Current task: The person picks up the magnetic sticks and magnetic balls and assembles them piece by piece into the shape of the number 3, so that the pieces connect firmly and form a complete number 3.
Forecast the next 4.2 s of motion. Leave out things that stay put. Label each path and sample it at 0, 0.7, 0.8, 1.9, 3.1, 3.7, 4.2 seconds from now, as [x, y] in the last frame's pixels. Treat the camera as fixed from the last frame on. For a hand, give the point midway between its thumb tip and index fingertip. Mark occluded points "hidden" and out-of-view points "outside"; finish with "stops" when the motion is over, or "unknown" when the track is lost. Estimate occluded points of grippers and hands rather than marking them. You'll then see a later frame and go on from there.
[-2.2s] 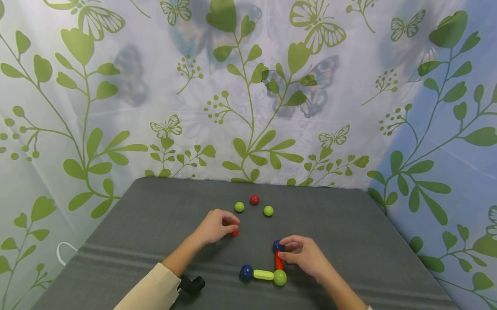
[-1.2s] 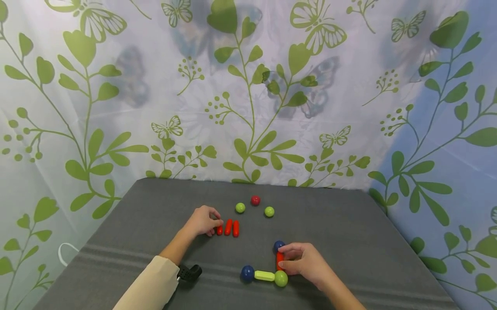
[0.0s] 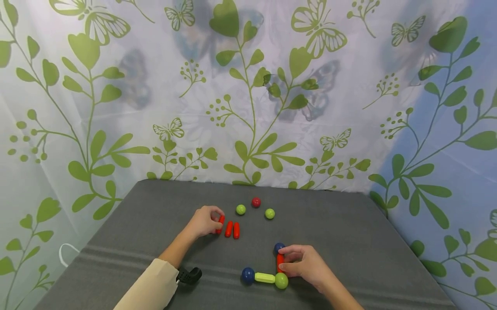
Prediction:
red magnetic stick: [221, 224] [255, 221] [261, 223] [277, 233] stops
left hand: [226, 223] [260, 219] [265, 220] [283, 231] [284, 234] [280, 232] [267, 223]
right hand: [282, 263] [282, 263] [283, 262] [282, 262] [282, 261] [286, 251] [283, 250]

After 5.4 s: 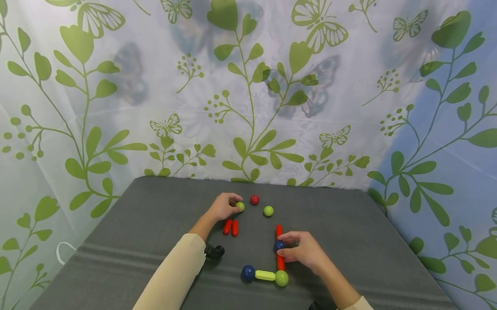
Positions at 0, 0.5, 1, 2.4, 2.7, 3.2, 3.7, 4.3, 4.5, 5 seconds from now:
green magnetic ball: [240, 207] [243, 208] [263, 214] [277, 221] stops
left hand: [245, 207] [247, 209] [267, 215] [282, 222] [283, 223] [281, 224] [278, 223] [248, 220] [240, 222] [234, 226]

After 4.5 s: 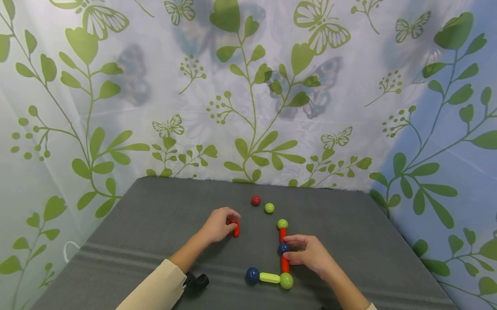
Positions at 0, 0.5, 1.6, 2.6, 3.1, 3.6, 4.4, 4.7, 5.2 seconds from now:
red magnetic stick: [229, 225] [229, 225] [228, 221] [248, 218] [257, 218] [259, 220] [263, 222] [266, 223] [269, 222]
left hand: [241, 223] [235, 227] [231, 224] [254, 220] [264, 221] [267, 222] [268, 224] [272, 225] [275, 225]

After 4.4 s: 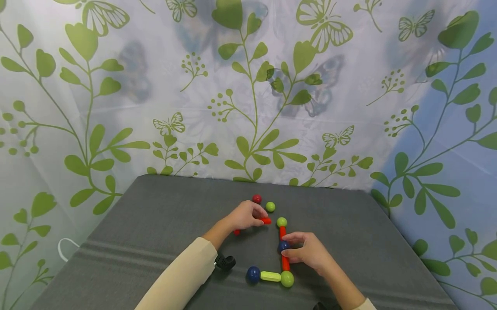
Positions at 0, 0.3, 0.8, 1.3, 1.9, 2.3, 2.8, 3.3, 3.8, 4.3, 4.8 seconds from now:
red magnetic ball: [257, 199] [257, 199] [257, 199] [257, 199] [257, 199] [257, 199] [257, 199] [256, 199] [256, 202] [256, 205] [255, 210]
left hand: [269, 223] [273, 224] [275, 223] [275, 222] [273, 220] [267, 207] [260, 199] [262, 199] [261, 203] [261, 207] [260, 212]

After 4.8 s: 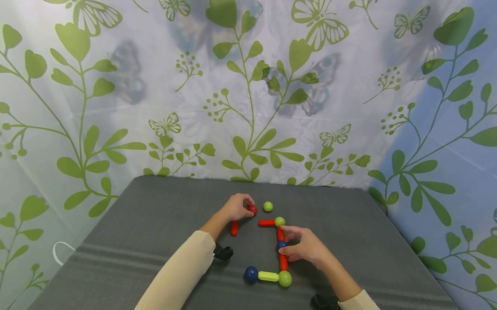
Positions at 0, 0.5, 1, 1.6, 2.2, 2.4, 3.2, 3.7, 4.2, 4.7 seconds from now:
red magnetic stick: [235, 228] [235, 228] [235, 228] [235, 228] [235, 228] [235, 232] [236, 226] [247, 237] [257, 242] [266, 244]
red magnetic ball: [252, 210] [251, 215] [251, 217] [254, 221] stops
left hand: [257, 212] [256, 217] [255, 220] [259, 222] [250, 219] [242, 220] [238, 230] [250, 242] [262, 246] [270, 248]

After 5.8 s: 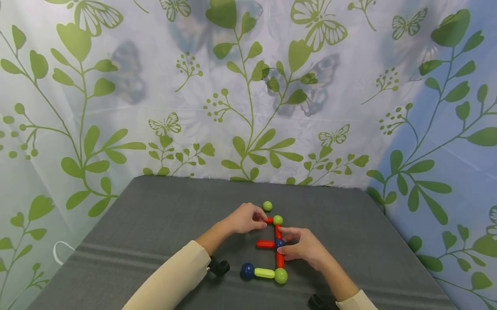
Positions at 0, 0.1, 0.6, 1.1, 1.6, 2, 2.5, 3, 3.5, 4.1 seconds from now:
green magnetic ball: [267, 206] [267, 206] [267, 206] [268, 206] [266, 205] [265, 206] [264, 211] [260, 223] [254, 228] [251, 235]
left hand: [270, 226] [270, 218] [273, 203] [274, 206] [273, 206] [271, 207] [270, 212] [266, 225] [260, 230] [256, 238]

